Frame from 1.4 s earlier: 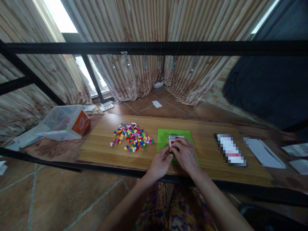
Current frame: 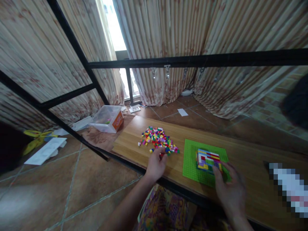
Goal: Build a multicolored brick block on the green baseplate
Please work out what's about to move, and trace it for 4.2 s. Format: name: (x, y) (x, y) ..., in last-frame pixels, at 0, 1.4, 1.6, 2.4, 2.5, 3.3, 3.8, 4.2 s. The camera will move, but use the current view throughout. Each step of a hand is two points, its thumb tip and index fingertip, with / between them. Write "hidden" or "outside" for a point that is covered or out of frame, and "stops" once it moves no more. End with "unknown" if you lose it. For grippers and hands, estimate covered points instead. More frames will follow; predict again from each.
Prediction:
magenta brick: hidden hidden hidden (195, 172) (197, 174) (202, 179) (201, 182) (188, 165)
lavender brick: hidden hidden hidden (198, 173) (201, 175) (204, 180) (206, 183) (205, 166)
left hand: (165, 155)/(166, 149) (160, 142)/(161, 142) (161, 142)/(161, 143) (202, 179)/(200, 179) (204, 180)/(201, 179) (206, 184)/(206, 186) (206, 186)/(204, 192) (194, 168)/(193, 172)
right hand: (215, 168)/(220, 163) (218, 175)/(220, 171) (218, 175)/(220, 171) (203, 182)/(199, 177) (205, 182)/(201, 177) (207, 181)/(204, 182) (210, 183)/(204, 184) (207, 169)/(201, 167)

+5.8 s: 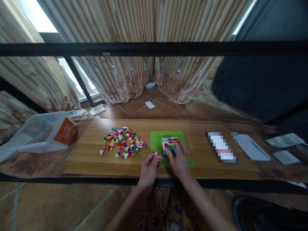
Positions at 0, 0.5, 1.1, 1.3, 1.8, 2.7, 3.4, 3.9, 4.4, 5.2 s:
magenta brick: (156, 154) (157, 158) (137, 158) (132, 159) stops
small green brick: hidden hidden hidden hidden (146, 147) (140, 162) (169, 146) (163, 138) stops
left hand: (160, 154)/(161, 157) (160, 159)/(161, 165) (135, 162)/(135, 166) (131, 160)/(131, 162) (128, 161)/(130, 158) (140, 161)/(141, 164) (127, 144)/(128, 146) (159, 143)/(162, 139) (161, 144)/(164, 138) (162, 149)/(164, 140)
right hand: (168, 149)/(172, 141) (162, 161)/(159, 161) (146, 154)/(143, 156) (145, 151)/(143, 150) (146, 147)/(146, 148) (140, 160)/(140, 162) (169, 146)/(169, 145) (164, 137)/(163, 137) (165, 140)/(164, 141) (164, 140)/(164, 139)

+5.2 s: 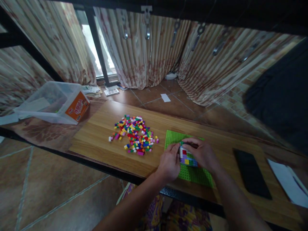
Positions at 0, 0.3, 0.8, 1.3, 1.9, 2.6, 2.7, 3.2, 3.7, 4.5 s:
blue brick: hidden hidden hidden hidden hidden hidden hidden hidden (146, 144) (149, 150)
left hand: (178, 155)/(182, 145) (179, 156)/(183, 144) (178, 159)/(182, 143) (147, 175)/(154, 171) (131, 170)/(137, 168) (123, 162)/(129, 155) (122, 156)/(127, 148) (128, 149)/(131, 142) (126, 150)/(131, 142) (148, 151)/(148, 151)
right hand: (183, 145)/(182, 142) (184, 145)/(180, 143) (183, 145)/(180, 144) (156, 159)/(152, 158) (150, 147)/(145, 147) (149, 149)/(144, 149) (146, 148)/(142, 148) (147, 147)/(144, 146) (144, 147)/(144, 144) (148, 155)/(151, 141)

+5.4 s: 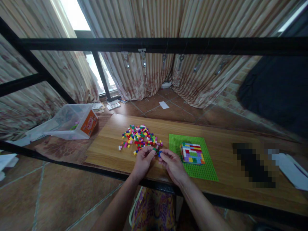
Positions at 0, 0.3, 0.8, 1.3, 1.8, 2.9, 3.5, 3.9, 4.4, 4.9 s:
blue brick: (160, 155) (175, 163) (180, 165) hidden hidden (157, 158) stops
green brick: hidden hidden (168, 149) (168, 149) hidden hidden (196, 156) (188, 155) (191, 143) (184, 144)
left hand: (157, 151)/(155, 153) (156, 152)/(157, 151) (152, 156)/(154, 152) (156, 165)/(157, 156) (160, 163)/(164, 160) (174, 156)/(177, 148) (174, 147)/(177, 147) (190, 155)/(188, 151) (180, 150)/(182, 144) (182, 152)/(185, 143)
right hand: (161, 154)/(160, 151) (177, 162)/(175, 159) (182, 167)/(181, 164) (167, 154)/(162, 151) (167, 150)/(163, 150) (191, 149)/(186, 147) (199, 158)/(195, 156) (190, 158)/(187, 153) (192, 145)/(190, 144) (186, 144)/(184, 143)

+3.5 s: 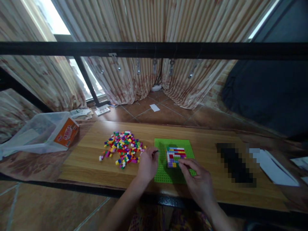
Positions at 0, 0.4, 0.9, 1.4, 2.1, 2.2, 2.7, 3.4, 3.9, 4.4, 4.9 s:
green brick: (179, 162) (169, 161) (175, 148) (168, 148) stops
long red brick: hidden hidden hidden hidden hidden hidden hidden (110, 153) (150, 163) (185, 158) (171, 159)
small green and orange brick piece: hidden hidden hidden hidden hidden hidden hidden hidden (150, 163) (182, 161) (169, 164)
left hand: (157, 153)/(161, 153) (169, 163)/(169, 157) (164, 156)/(165, 149) (166, 158)/(170, 148) (169, 165)/(172, 156) (167, 170)/(171, 161) (126, 183)/(133, 172) (118, 177)/(124, 170) (120, 174)/(123, 167) (158, 166)/(161, 159) (167, 156)/(169, 167)
right hand: (180, 164)/(177, 162) (170, 165)/(167, 160) (175, 150)/(173, 149) (170, 149)/(168, 148) (170, 151)/(168, 149) (171, 151)/(169, 148) (131, 152)/(129, 153) (117, 151)/(117, 152) (158, 160)/(156, 158) (182, 159)/(180, 156) (177, 168)/(172, 164)

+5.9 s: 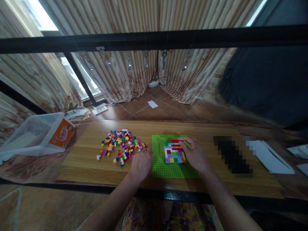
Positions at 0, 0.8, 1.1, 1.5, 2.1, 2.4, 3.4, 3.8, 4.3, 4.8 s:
blue brick: (141, 163) (141, 163) (141, 163) (141, 163) (141, 163) (141, 163) (139, 161) (166, 174) (202, 177) (182, 142)
left hand: (152, 154)/(150, 154) (166, 140)/(169, 144) (168, 142)/(172, 147) (168, 142)/(172, 146) (141, 167)/(145, 166) (136, 177)/(141, 174) (119, 172)/(122, 159) (131, 176)/(133, 163) (153, 189)/(156, 177) (167, 150)/(170, 142)
right hand: (180, 141)/(178, 141) (175, 142)/(172, 143) (175, 144)/(172, 143) (175, 143)/(172, 144) (161, 155)/(159, 157) (156, 155)/(156, 158) (141, 164)/(139, 164) (168, 178)/(167, 173) (208, 184)/(202, 177) (186, 144)/(181, 141)

